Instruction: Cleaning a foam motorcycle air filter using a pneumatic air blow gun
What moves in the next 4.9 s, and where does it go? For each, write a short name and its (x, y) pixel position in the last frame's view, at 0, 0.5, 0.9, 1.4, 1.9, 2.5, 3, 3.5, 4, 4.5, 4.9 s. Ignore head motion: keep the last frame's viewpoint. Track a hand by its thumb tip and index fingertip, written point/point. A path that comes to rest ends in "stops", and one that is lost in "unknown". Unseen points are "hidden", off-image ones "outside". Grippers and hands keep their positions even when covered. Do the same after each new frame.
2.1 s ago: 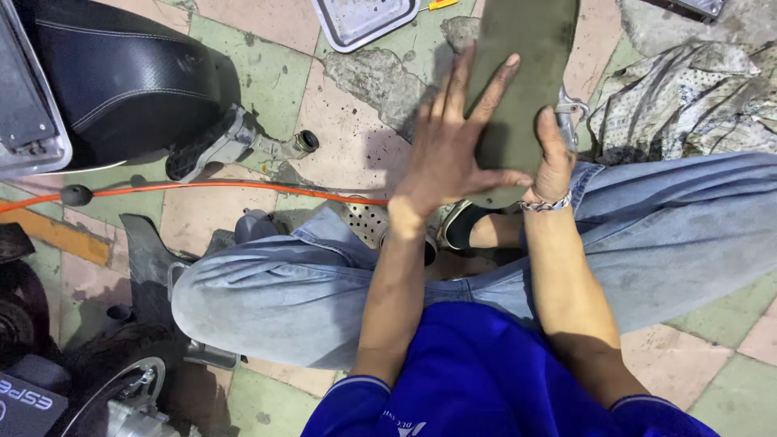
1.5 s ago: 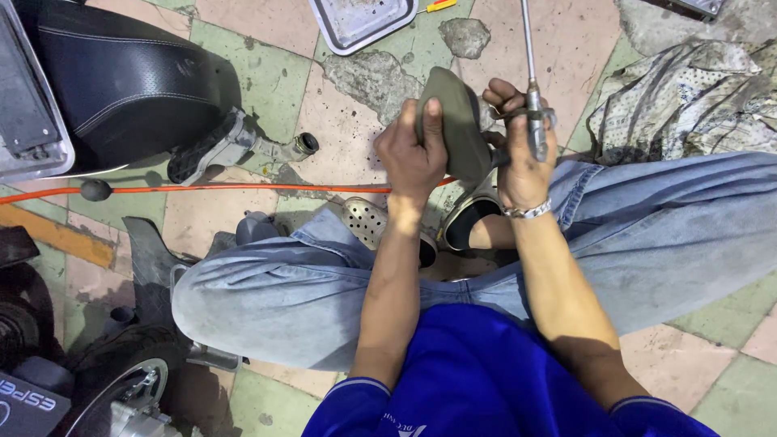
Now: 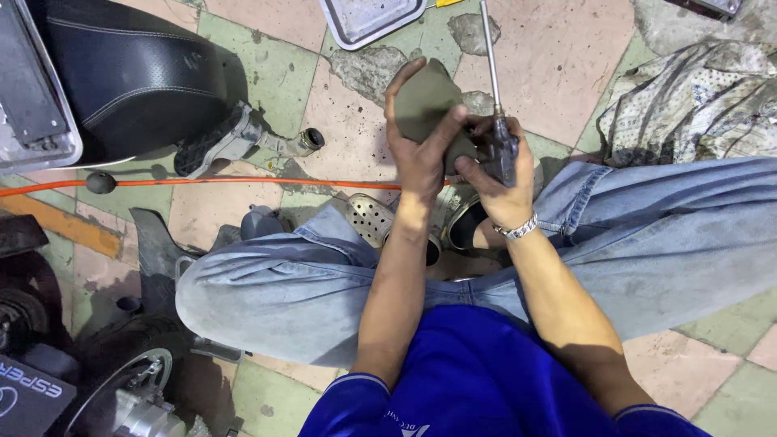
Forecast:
olive-green foam air filter: (432, 112) (430, 113) (431, 115) (443, 116) (440, 117) (424, 102) (397, 87) (432, 96) (449, 98) (451, 99) (434, 94)
metal air blow gun on orange hose: (501, 136) (504, 199) (504, 196) (513, 196) (497, 200) (489, 201) (485, 209) (527, 193) (507, 202) (507, 196) (522, 186)
left hand: (467, 114)/(418, 64) (385, 92)/(419, 60) (390, 97)/(415, 67) (411, 99)/(443, 72) (409, 105)/(441, 71) (389, 97)/(391, 81) (361, 99)/(377, 84) (421, 105)/(394, 79) (457, 114)/(428, 82) (463, 111)/(435, 83) (384, 96)/(398, 93)
right hand: (454, 164)/(480, 132) (508, 211)/(489, 190) (510, 204)/(491, 214) (524, 204)/(503, 205) (502, 207)/(487, 220) (492, 212)/(482, 221) (478, 212)/(479, 231) (538, 197)/(514, 204) (510, 212)/(500, 224) (514, 201)/(499, 210) (532, 195)/(511, 186)

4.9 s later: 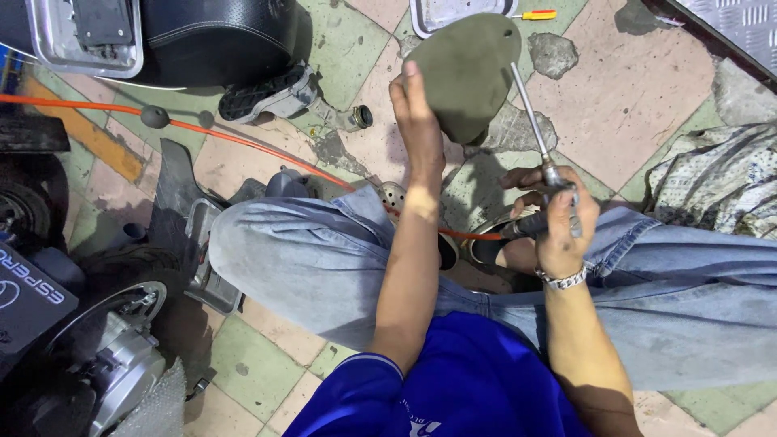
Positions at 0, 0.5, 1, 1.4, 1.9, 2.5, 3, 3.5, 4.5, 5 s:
olive-green foam air filter: (464, 75) (441, 69) (453, 60) (426, 56) (440, 53) (398, 59) (415, 63) (440, 65) (488, 65) (475, 65)
metal air blow gun on orange hose: (552, 178) (545, 179) (531, 187) (539, 184) (543, 184) (528, 188) (546, 188) (545, 188) (568, 183) (562, 185)
left hand: (413, 74)/(424, 72) (429, 69)/(433, 63) (453, 88)/(442, 73) (437, 83)/(424, 67) (446, 89)/(452, 73) (436, 88)/(433, 65) (474, 96)/(469, 77) (512, 111)/(504, 101) (516, 135)/(511, 126) (479, 99)/(469, 82)
right hand: (563, 189)/(539, 178) (554, 191)/(533, 179) (535, 195)/(513, 194) (542, 190)/(526, 199) (548, 192)/(528, 194) (531, 198)/(512, 205) (556, 199)/(526, 204) (560, 200)/(519, 205) (585, 191)/(537, 199) (574, 199)/(542, 187)

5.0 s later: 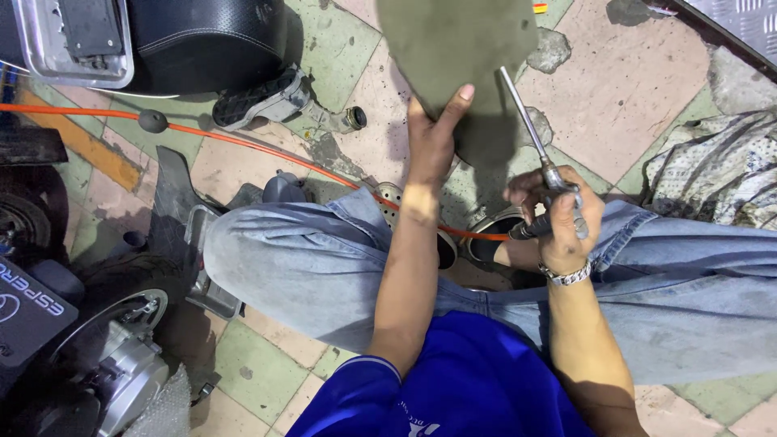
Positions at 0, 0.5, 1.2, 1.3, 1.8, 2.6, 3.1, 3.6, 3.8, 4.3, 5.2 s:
olive-green foam air filter: (461, 61) (495, 71) (514, 81) (515, 89) (497, 77) (490, 82) (497, 84) (497, 90) stops
metal air blow gun on orange hose: (552, 178) (544, 185) (554, 185) (560, 184) (544, 188) (526, 191) (528, 191) (542, 184) (545, 183) (556, 179) (551, 178)
left hand: (466, 95)/(457, 78) (486, 113)/(468, 68) (501, 132)/(471, 62) (503, 126)/(477, 71) (490, 114)/(457, 57) (491, 102)/(463, 45) (494, 105)/(479, 60) (489, 104)/(468, 60) (492, 102)/(474, 57) stops
right hand: (564, 192)/(533, 181) (552, 198)/(526, 200) (564, 199)/(531, 206) (571, 198)/(537, 202) (548, 203)/(524, 205) (529, 206)/(513, 210) (533, 202)/(516, 212) (547, 194)/(525, 203) (552, 192)/(528, 205) (563, 188)/(537, 198) (557, 189)/(533, 201)

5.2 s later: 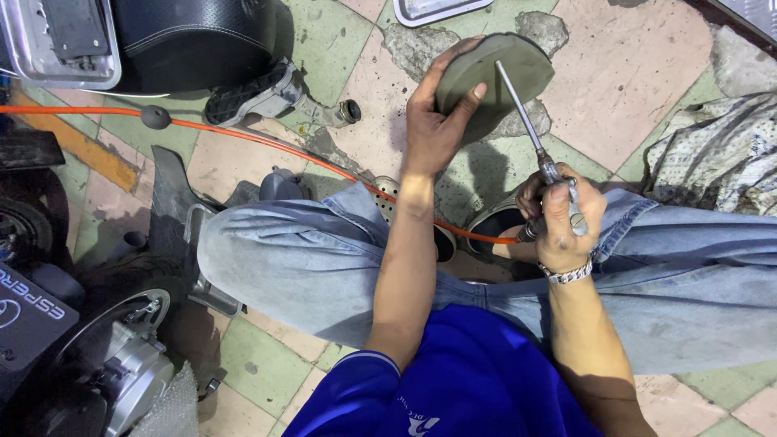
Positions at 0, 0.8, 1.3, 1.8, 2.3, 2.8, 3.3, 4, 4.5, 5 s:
metal air blow gun on orange hose: (549, 170) (521, 181) (510, 189) (522, 180) (536, 176) (553, 170) (566, 165) (539, 173) (526, 178) (513, 188)
right hand: (555, 181)/(531, 193) (524, 195)/(510, 193) (509, 205)/(496, 209) (523, 194)/(510, 198) (538, 189)/(524, 191) (558, 179)/(536, 198) (575, 174)/(545, 188) (541, 186)/(525, 192) (524, 194)/(511, 201) (510, 205)/(499, 208)

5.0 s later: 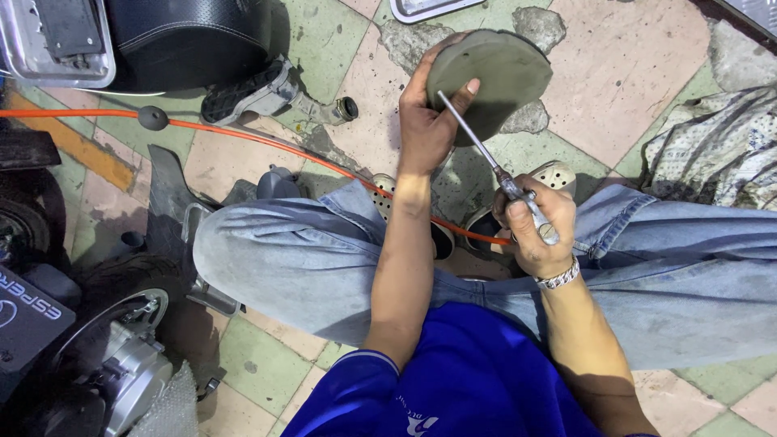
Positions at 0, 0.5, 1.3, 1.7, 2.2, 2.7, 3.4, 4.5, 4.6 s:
metal air blow gun on orange hose: (511, 186) (526, 175) (554, 166) (555, 164) (529, 172) (516, 178) (497, 189) (534, 170) (538, 169)
right hand: (508, 203)/(497, 206) (525, 191)/(514, 193) (560, 174)/(537, 189) (564, 174)/(539, 191) (529, 186)/(524, 172) (514, 194)/(507, 183) (491, 203)/(488, 212) (535, 182)/(522, 189) (540, 182)/(525, 197)

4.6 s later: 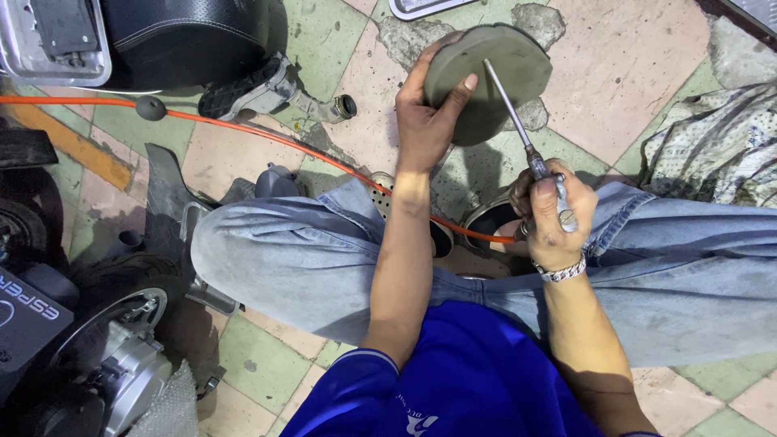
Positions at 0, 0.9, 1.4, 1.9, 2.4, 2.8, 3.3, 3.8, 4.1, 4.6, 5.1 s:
olive-green foam air filter: (487, 80) (484, 78) (484, 76) (483, 75) (482, 77) (481, 98) (454, 103) (453, 104) (451, 105) (443, 107) (452, 100)
metal air blow gun on orange hose: (538, 166) (532, 167) (512, 175) (499, 182) (532, 168) (537, 169) (512, 174) (531, 167) (537, 163) (521, 168) (510, 173)
left hand: (474, 84)/(456, 43) (473, 84)/(451, 38) (473, 83)/(449, 38) (476, 81)/(450, 37) (470, 85)/(445, 41) (449, 108)/(439, 45) (393, 88)/(441, 29) (379, 81)/(422, 64) (378, 80)/(419, 66) (375, 86)/(446, 37) (380, 79)/(420, 62)
right hand: (540, 179)/(524, 194) (533, 178)/(516, 194) (507, 191)/(500, 202) (497, 196)/(489, 207) (535, 178)/(519, 195) (541, 179)/(528, 189) (509, 188)/(504, 182) (533, 177)/(522, 197) (539, 172)/(527, 192) (521, 178)/(514, 195) (509, 185)/(505, 196)

